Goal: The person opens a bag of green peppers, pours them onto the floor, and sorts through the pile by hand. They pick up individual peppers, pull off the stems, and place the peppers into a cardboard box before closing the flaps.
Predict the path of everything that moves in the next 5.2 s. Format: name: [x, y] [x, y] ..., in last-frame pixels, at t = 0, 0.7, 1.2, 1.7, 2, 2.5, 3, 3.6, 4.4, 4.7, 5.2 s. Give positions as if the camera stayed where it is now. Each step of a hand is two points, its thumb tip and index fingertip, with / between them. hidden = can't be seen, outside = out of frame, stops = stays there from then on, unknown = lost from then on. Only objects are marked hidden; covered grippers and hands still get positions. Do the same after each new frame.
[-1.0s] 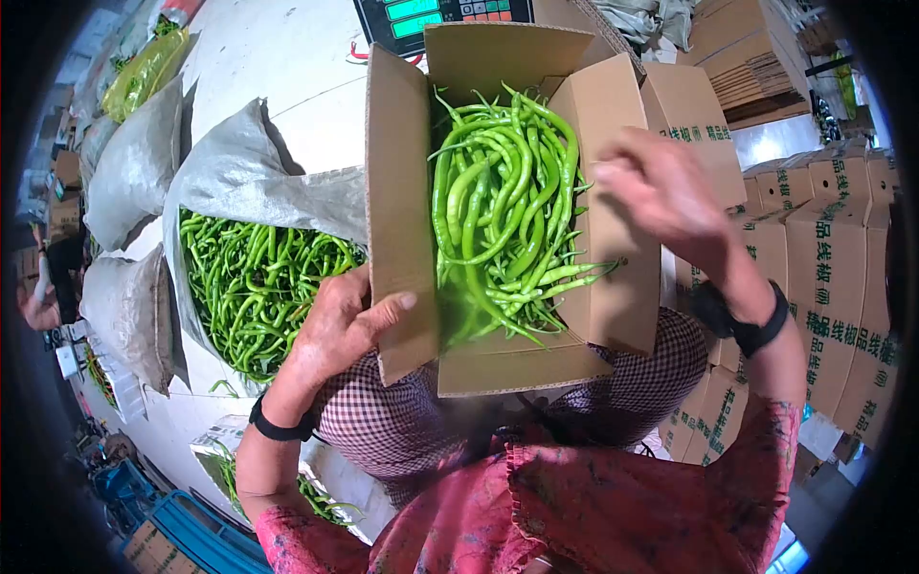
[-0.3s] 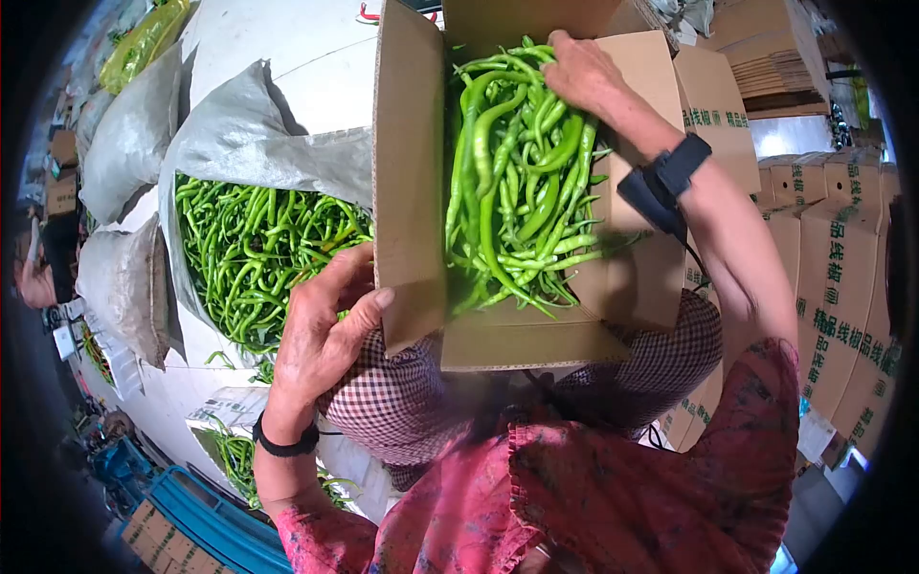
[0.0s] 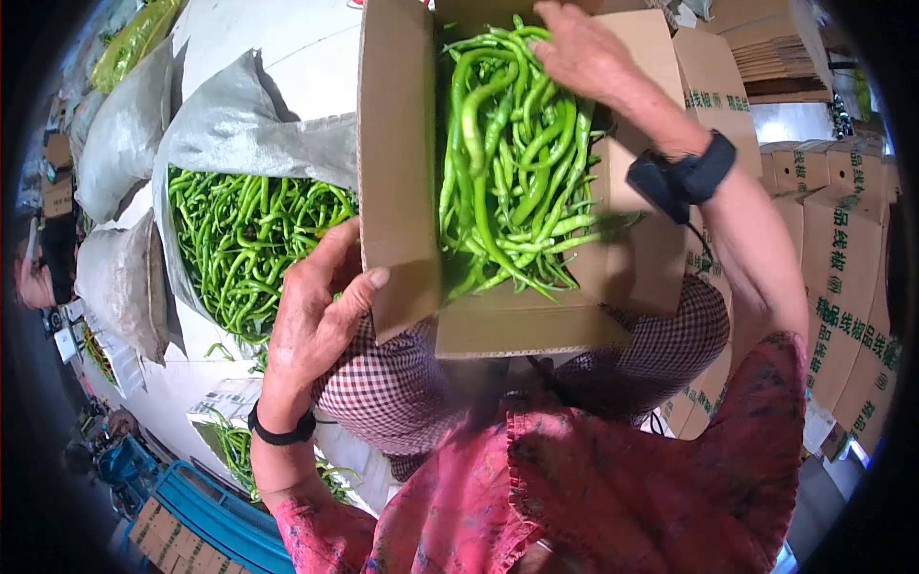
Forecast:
open cardboard box of green peppers: [517, 165] [524, 186] [524, 191] [517, 199] [523, 200] [521, 205] [524, 190] [540, 166] [557, 142] [561, 139] [542, 170]
curved green pepper: [574, 243] [575, 243] [605, 261] [580, 266] stops
left hand: [389, 273]/[377, 227] [386, 264]/[383, 221] [383, 271]/[383, 235] [386, 267]/[385, 234] [388, 268]/[383, 233] [390, 267]/[386, 232] [391, 269]/[385, 232] [409, 277]/[393, 203] [456, 272]/[432, 173] [459, 209]/[403, 100] [472, 137]/[508, 61]
right hand: [540, 37]/[546, 19] [619, 232]/[615, 220] [653, 266]/[652, 253] [586, 211]/[576, 202] [603, 239]/[600, 236] [586, 252]/[579, 241] [489, 290]/[462, 265] [568, 118]/[585, 74] [505, 127]/[526, 61] outside [560, 92]/[558, 45]

